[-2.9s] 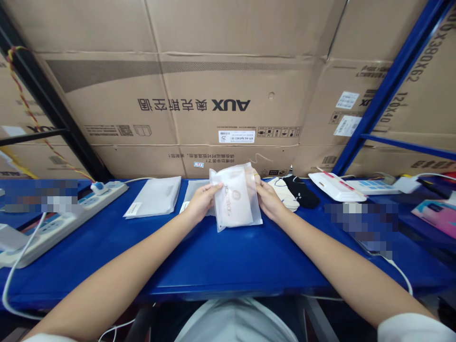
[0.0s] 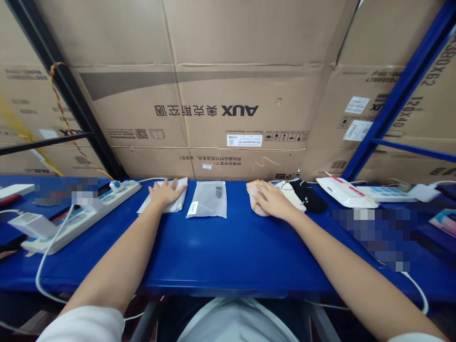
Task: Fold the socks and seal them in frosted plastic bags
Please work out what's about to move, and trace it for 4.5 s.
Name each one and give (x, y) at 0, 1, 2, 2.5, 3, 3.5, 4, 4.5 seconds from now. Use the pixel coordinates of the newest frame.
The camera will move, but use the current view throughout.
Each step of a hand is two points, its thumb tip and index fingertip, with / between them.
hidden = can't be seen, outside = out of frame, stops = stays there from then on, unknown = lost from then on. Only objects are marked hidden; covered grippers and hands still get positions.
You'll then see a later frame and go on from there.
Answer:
frosted plastic bag: (208, 199) (208, 199) (210, 200) (213, 219) (243, 248) (236, 236) (229, 217) (248, 239)
dark grey ribbed socks: (209, 199) (209, 199) (210, 200) (214, 218) (241, 244) (236, 233) (229, 214) (248, 236)
left hand: (186, 184)/(175, 179) (182, 181)/(170, 179) (220, 194)/(216, 183) (223, 196)/(216, 197) (245, 208)/(240, 214) (236, 196)/(231, 201) (222, 186)/(218, 192) (241, 198)/(240, 204)

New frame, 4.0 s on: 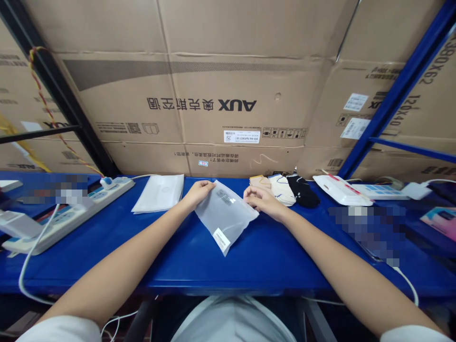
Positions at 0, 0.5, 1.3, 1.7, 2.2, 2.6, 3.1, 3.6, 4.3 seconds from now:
frosted plastic bag: (225, 216) (245, 239) (247, 215) (239, 195) (206, 178) (176, 179) (163, 192) (159, 193) (159, 193)
dark grey ribbed socks: (225, 212) (244, 234) (250, 212) (248, 191) (262, 173) (239, 216) (235, 210) (238, 194) (239, 192)
left hand: (219, 184)/(214, 190) (238, 196)/(237, 203) (231, 183)/(232, 190) (223, 180)/(222, 184) (188, 171)/(189, 170) (163, 167)/(163, 167) (154, 171)/(144, 164) (179, 185)/(170, 179) (248, 185)/(247, 183)
right hand: (243, 202)/(245, 200) (236, 220)/(239, 215) unknown

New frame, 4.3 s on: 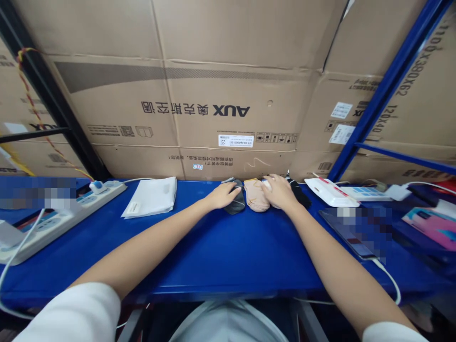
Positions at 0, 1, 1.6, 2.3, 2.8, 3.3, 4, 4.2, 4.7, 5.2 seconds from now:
dark grey ribbed socks: (234, 196) (236, 197) (238, 208) (241, 216) stops
right hand: (262, 185)/(262, 178) (237, 212)/(233, 204) (237, 214)/(241, 214) (218, 205)/(227, 207) (224, 209)/(231, 206) (229, 200)/(232, 205) (225, 206)/(230, 206) (227, 203)/(231, 206) (225, 208)/(230, 206) (224, 213)/(229, 207)

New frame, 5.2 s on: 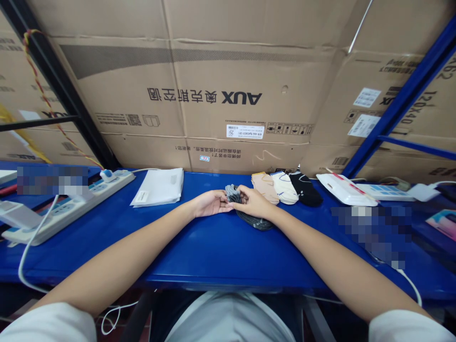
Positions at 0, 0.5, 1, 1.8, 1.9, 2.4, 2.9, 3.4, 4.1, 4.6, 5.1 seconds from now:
frosted plastic bag: (159, 187) (159, 187) (159, 187) (159, 187) (159, 187) (159, 187) (159, 187) (159, 187) (159, 187) (159, 186) (210, 204)
dark grey ribbed socks: (248, 212) (248, 211) (248, 212) (240, 224) (236, 224) stops
left hand: (227, 202)/(230, 196) (231, 201)/(232, 195) (229, 194)/(232, 195) (229, 196)/(235, 195) (229, 195)/(232, 197) (233, 190)/(234, 197) (234, 190)/(231, 193) (235, 190)/(235, 186) (236, 193)/(242, 190) (182, 180)/(175, 182) (223, 202)/(218, 208)
right hand: (231, 205)/(236, 200) (233, 199)/(237, 199) (233, 199)/(236, 196) (231, 199)/(231, 200) (230, 198)/(230, 201) (230, 198)/(229, 201) (235, 188)/(230, 201) (238, 187)/(231, 194) (235, 195)/(233, 198) (231, 199)/(229, 197) (236, 197)/(232, 195)

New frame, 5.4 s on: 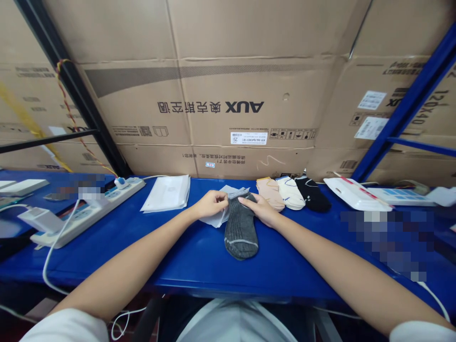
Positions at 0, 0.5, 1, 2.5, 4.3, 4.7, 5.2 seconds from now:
frosted plastic bag: (220, 205) (225, 197) (237, 180) (226, 188) (230, 199) (236, 207) (239, 204)
dark grey ribbed socks: (241, 226) (243, 228) (238, 212) (241, 199) (231, 200) (235, 207) (237, 204)
left hand: (229, 203)/(225, 209) (237, 201)/(233, 207) (223, 182)/(217, 174) (224, 189)/(228, 204) (219, 175)/(232, 190) (237, 192)/(238, 193) (238, 196)/(238, 195)
right hand: (238, 200)/(237, 199) (236, 200)/(237, 201) (246, 189)/(245, 185) (245, 192)/(240, 198) (240, 207)/(236, 195) (237, 220)/(230, 211) (237, 207)/(235, 200)

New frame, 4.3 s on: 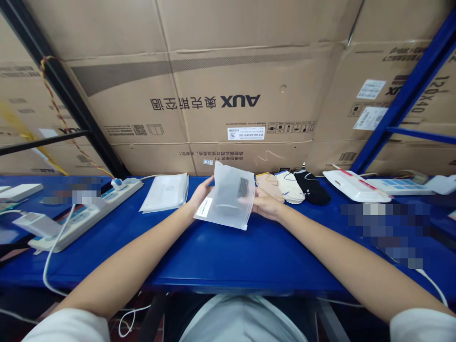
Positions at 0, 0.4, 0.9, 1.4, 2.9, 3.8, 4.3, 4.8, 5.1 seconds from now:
frosted plastic bag: (229, 196) (235, 204) (238, 201) (241, 198) (240, 202) (241, 205) (232, 216) stops
dark grey ribbed socks: (230, 197) (235, 204) (236, 201) (240, 200) (237, 202) (239, 204) (233, 216) stops
left hand: (217, 171)/(231, 187) (236, 189)/(237, 189) (237, 193)/(237, 191) (240, 194)/(241, 191) (236, 185)/(239, 188) (234, 184)/(238, 188) (241, 198)/(243, 189) (247, 213)/(250, 197) (246, 214)/(249, 197)
right hand: (239, 204)/(235, 191) (236, 216)/(230, 208) (237, 203)/(234, 197) (235, 205)/(230, 197) (239, 196)/(235, 187) (241, 188)/(246, 198) (232, 220)/(223, 213) (223, 225)/(213, 209) (225, 228)/(214, 210)

